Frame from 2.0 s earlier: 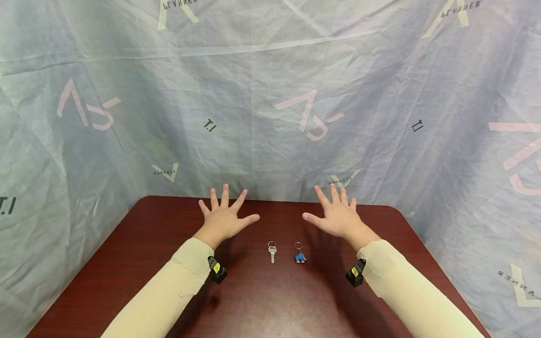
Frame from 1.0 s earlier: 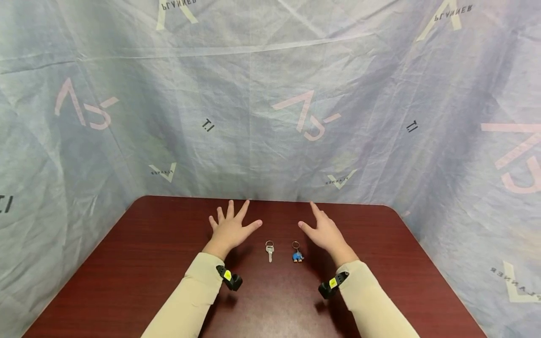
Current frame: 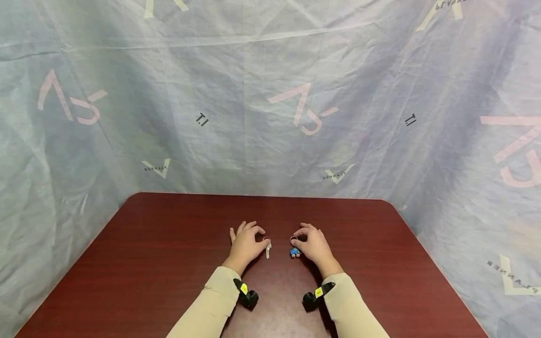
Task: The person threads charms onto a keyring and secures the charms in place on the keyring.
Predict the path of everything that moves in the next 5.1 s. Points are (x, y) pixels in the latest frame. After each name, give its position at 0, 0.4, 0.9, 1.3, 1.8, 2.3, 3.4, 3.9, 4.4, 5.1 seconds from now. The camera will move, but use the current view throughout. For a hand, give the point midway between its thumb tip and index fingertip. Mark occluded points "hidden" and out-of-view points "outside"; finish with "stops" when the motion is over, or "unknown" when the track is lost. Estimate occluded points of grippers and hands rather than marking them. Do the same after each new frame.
silver key on a keyring: (268, 248) (267, 247) (269, 243) (270, 239) (272, 228) (273, 224) stops
blue charm with ring: (295, 251) (294, 249) (294, 248) (293, 240) (292, 228) (285, 226) stops
left hand: (268, 238) (266, 240) (267, 237) (271, 231) (271, 220) (271, 214) (272, 212) (273, 212) (272, 212) (276, 214)
right hand: (293, 240) (294, 240) (294, 235) (293, 229) (291, 220) (286, 219) (285, 213) stops

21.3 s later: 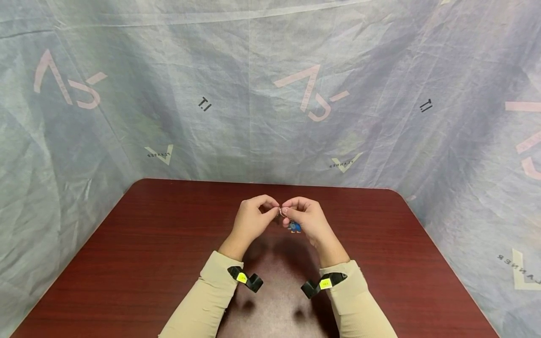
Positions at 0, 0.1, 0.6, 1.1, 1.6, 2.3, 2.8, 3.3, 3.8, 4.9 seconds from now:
left hand: (279, 207) (279, 207) (280, 208) (278, 208) (278, 207) (277, 207) (276, 205) (277, 208) (281, 209) (276, 218)

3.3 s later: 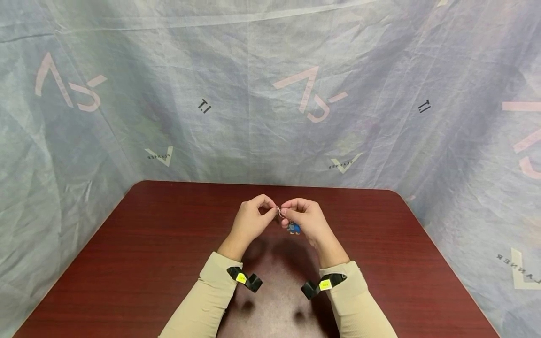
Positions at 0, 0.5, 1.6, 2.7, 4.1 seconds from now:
silver key on a keyring: (277, 217) (280, 215) (275, 217) (264, 221) (263, 229)
left hand: (277, 209) (280, 210) (276, 219) (264, 222) (261, 227)
right hand: (283, 210) (285, 208) (288, 207) (292, 219) (288, 228)

